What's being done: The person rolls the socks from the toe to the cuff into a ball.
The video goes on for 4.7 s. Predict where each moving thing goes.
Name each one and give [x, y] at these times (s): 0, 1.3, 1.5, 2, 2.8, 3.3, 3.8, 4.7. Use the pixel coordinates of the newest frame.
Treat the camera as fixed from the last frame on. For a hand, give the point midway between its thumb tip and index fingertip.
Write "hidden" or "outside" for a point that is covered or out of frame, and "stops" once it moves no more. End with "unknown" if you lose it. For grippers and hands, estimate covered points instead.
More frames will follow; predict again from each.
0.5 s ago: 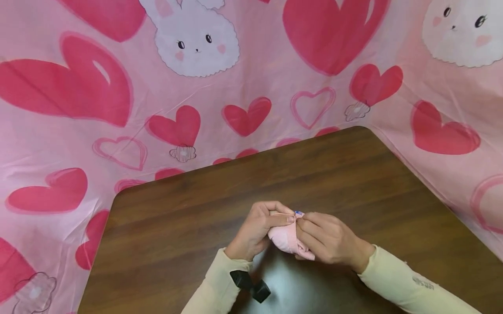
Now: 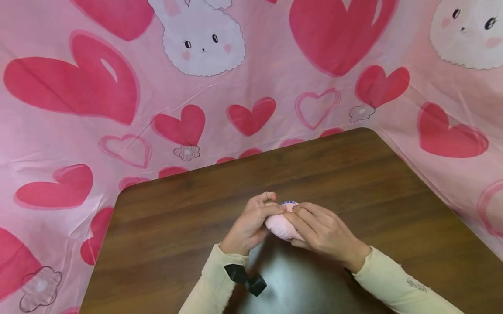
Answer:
pink sock bundle with blue pattern: [284, 222] [292, 205] [297, 209] [302, 213] [302, 214] [307, 192] [300, 188] [278, 195]
left hand: [282, 206] [279, 214] [278, 212] [282, 213] [287, 202] [304, 205] unknown
right hand: [287, 226] [296, 208] [300, 210] [314, 208] [314, 216] [317, 192] [310, 186] [300, 201]

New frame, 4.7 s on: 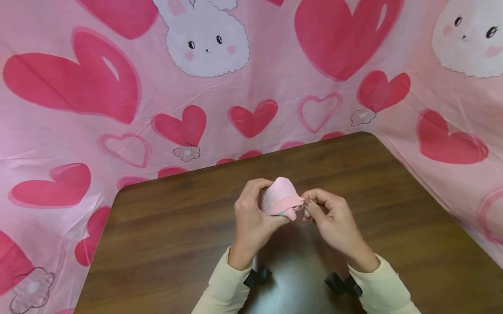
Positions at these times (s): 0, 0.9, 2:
pink sock bundle with blue pattern: [281, 198] [293, 211] [278, 206]
right hand: [302, 205] [311, 196] [303, 218]

